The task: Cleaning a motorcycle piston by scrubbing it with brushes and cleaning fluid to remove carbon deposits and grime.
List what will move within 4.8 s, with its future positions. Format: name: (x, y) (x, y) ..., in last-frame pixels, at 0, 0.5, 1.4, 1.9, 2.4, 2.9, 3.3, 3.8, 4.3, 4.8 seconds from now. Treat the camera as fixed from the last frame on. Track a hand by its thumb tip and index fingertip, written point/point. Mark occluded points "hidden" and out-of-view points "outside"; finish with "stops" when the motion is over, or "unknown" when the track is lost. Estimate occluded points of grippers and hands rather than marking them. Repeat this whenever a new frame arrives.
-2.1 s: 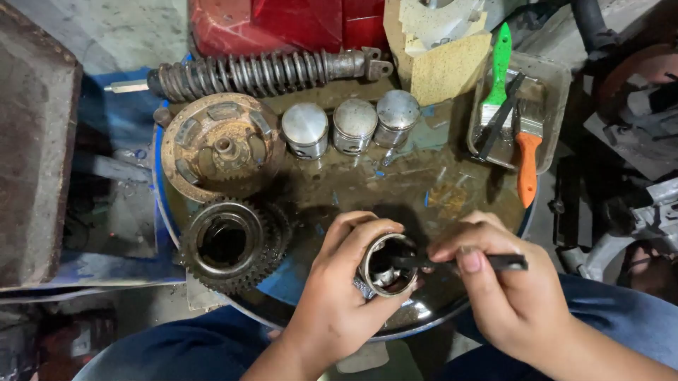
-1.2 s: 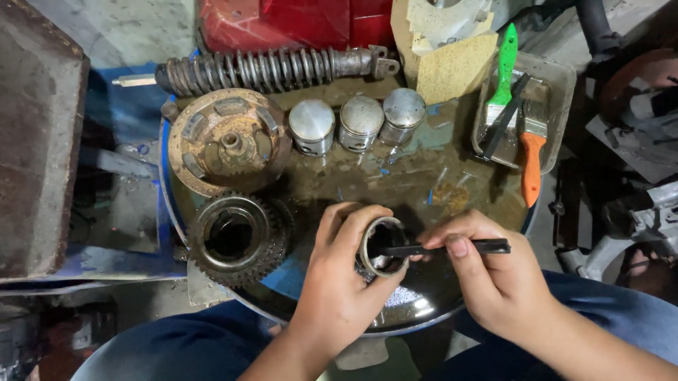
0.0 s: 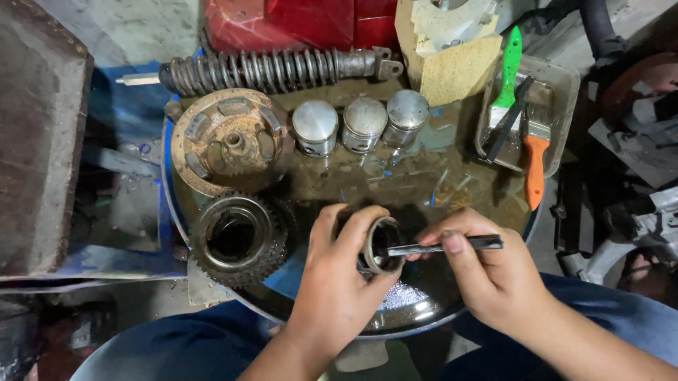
black scrubbing brush: (434, 248) (435, 241) (465, 256) (424, 285) (472, 261) (441, 246) (445, 245) (472, 233) (434, 237) (457, 226)
left hand: (397, 262)/(388, 216) (393, 259)/(387, 216) (401, 264)/(394, 217) (382, 265)/(384, 216) (394, 259)/(385, 214) (384, 261)/(384, 218) (389, 264)/(383, 221) (388, 277)/(386, 220) (382, 269)/(386, 221) (395, 269)/(389, 222)
right hand: (450, 237)/(425, 240) (448, 232)/(428, 234) (467, 255)/(444, 249) (425, 291)/(416, 270) (477, 263)/(455, 253) (454, 237)/(430, 218) (459, 232)/(433, 212) (498, 208)/(467, 193) (455, 222)/(430, 206) (482, 203)/(459, 184)

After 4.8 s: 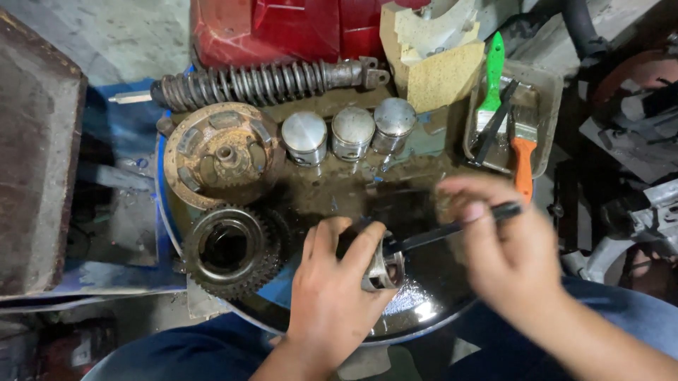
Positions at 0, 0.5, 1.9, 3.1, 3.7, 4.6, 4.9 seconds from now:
grimy metal piston: (376, 260) (374, 260) (367, 257) (362, 265) (365, 267) (373, 275) (373, 273)
black scrubbing brush: (447, 230) (462, 225) (442, 250) (445, 290) (429, 289) (438, 289) (445, 287)
left hand: (390, 274)/(381, 229) (383, 278)/(379, 229) (396, 273)/(374, 232) (394, 294)/(379, 241) (397, 298)/(381, 241) (393, 300)/(392, 244) (398, 299)/(389, 244)
right hand: (470, 206)/(447, 189) (490, 197)/(465, 181) (450, 253)/(434, 247) (452, 308)/(435, 290) (441, 322)/(427, 304) (455, 312)/(442, 295) (464, 306)/(445, 287)

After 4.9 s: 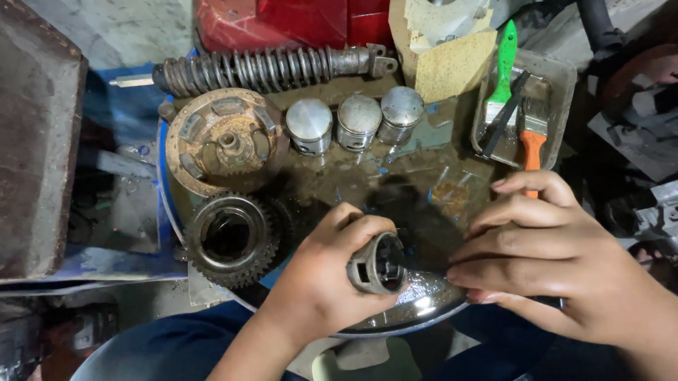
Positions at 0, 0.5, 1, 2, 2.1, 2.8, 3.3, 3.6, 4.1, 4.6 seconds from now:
grimy metal piston: (376, 264) (377, 266) (372, 258) (373, 254) (374, 256) (372, 257) (370, 252) (370, 255) (368, 250) (367, 249)
black scrubbing brush: (451, 278) (435, 283) (443, 281) (433, 280) (444, 280) (433, 275) (460, 253) (436, 266) (475, 243) (460, 247)
left hand: (402, 289)/(394, 234) (404, 293)/(396, 237) (393, 277)/(387, 232) (398, 277)/(386, 226) (404, 280)/(389, 231) (401, 281)/(388, 229) (403, 275)/(382, 228) (403, 279)/(382, 228) (401, 269)/(379, 230) (398, 266)/(378, 222)
right hand: (470, 298)/(451, 278) (443, 304)/(424, 289) (446, 294)/(427, 276) (430, 296)/(416, 279) (446, 299)/(430, 276) (437, 295)/(417, 274) (469, 270)/(449, 255) (435, 283)/(417, 261) (491, 252)/(466, 241) (467, 251)/(448, 246)

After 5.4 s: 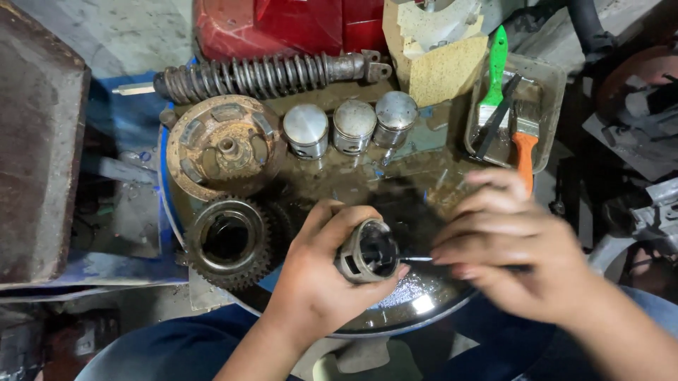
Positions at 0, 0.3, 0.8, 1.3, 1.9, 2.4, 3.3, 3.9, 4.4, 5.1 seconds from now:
black scrubbing brush: (447, 261) (462, 248) (436, 237) (454, 221) (445, 219) (442, 226) (478, 235) (465, 229) (473, 219) (465, 227)
left hand: (401, 273)/(379, 226) (389, 265)/(369, 222) (389, 264)/(375, 219) (382, 261)/(368, 216) (378, 262)/(368, 215) (384, 255)/(367, 216) (405, 277)/(386, 232) (397, 269)/(381, 222) (393, 263)/(375, 219) (387, 282)/(376, 224)
right hand: (456, 275)/(434, 262) (477, 257)/(452, 250) (438, 232)/(421, 236) (475, 201)/(459, 214) (462, 202)/(450, 213) (456, 209)/(442, 222) (504, 233)/(477, 233) (482, 210)/(466, 226) (504, 204)/(479, 211) (478, 211)/(463, 224)

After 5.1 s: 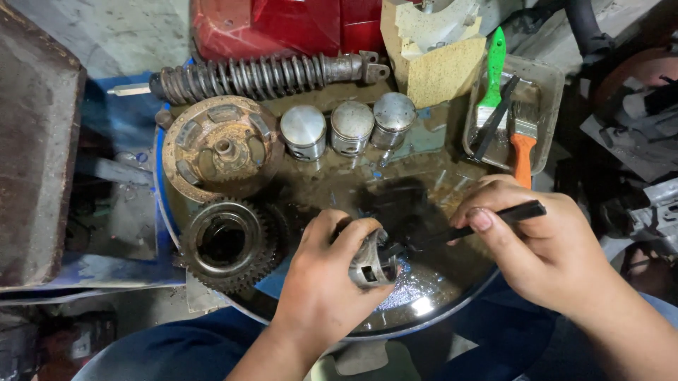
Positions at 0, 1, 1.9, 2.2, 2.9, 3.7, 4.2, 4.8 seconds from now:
grimy metal piston: (370, 258) (363, 258) (365, 250) (361, 252) (367, 248) (348, 205) (349, 208) (348, 219)
black scrubbing brush: (464, 231) (475, 239) (480, 239) (467, 239) (445, 253) (498, 179) (489, 185) (527, 201)
left hand: (386, 285)/(374, 227) (384, 269)/(368, 225) (387, 261)/(374, 215) (380, 259)/(365, 216) (386, 255)/(375, 214) (339, 212)/(378, 188) (347, 206)/(385, 190) (370, 229)/(348, 175)
right hand: (477, 215)/(462, 227) (502, 238)/(475, 231) (505, 238)/(473, 232) (483, 228)/(462, 237) (442, 264)/(423, 254) (528, 164)/(505, 173) (514, 173)/(491, 181) (580, 188)/(550, 186)

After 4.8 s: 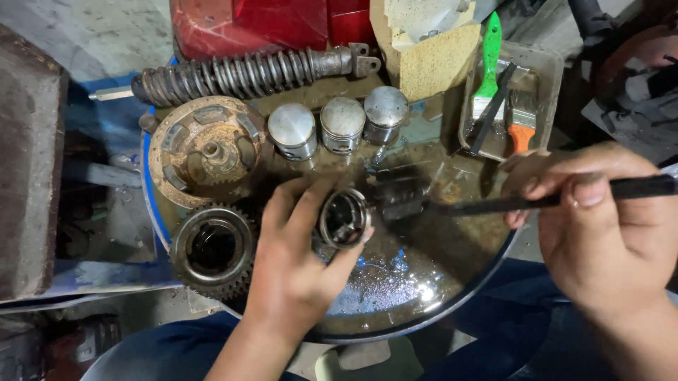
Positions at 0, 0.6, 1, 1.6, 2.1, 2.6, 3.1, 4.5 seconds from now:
grimy metal piston: (340, 222) (373, 248) (378, 254) (377, 252) (383, 252) (382, 257) (380, 256) (370, 257)
black scrubbing brush: (524, 201) (459, 232) (456, 219) (433, 215) (479, 212) (433, 229) (457, 216) (434, 285)
left hand: (364, 231)/(338, 177) (388, 262)/(374, 214) (404, 272)/(383, 226) (391, 264)/(378, 217) (397, 265)/(384, 218) (394, 270)/(385, 222) (396, 265)/(383, 221) (397, 286)/(368, 185)
right hand: (580, 186)/(548, 185) (463, 227)/(442, 231) (463, 200)/(448, 212) (443, 192)/(425, 158) (507, 173)/(493, 133) (437, 203)/(418, 174) (480, 180)/(455, 155) (428, 309)/(409, 281)

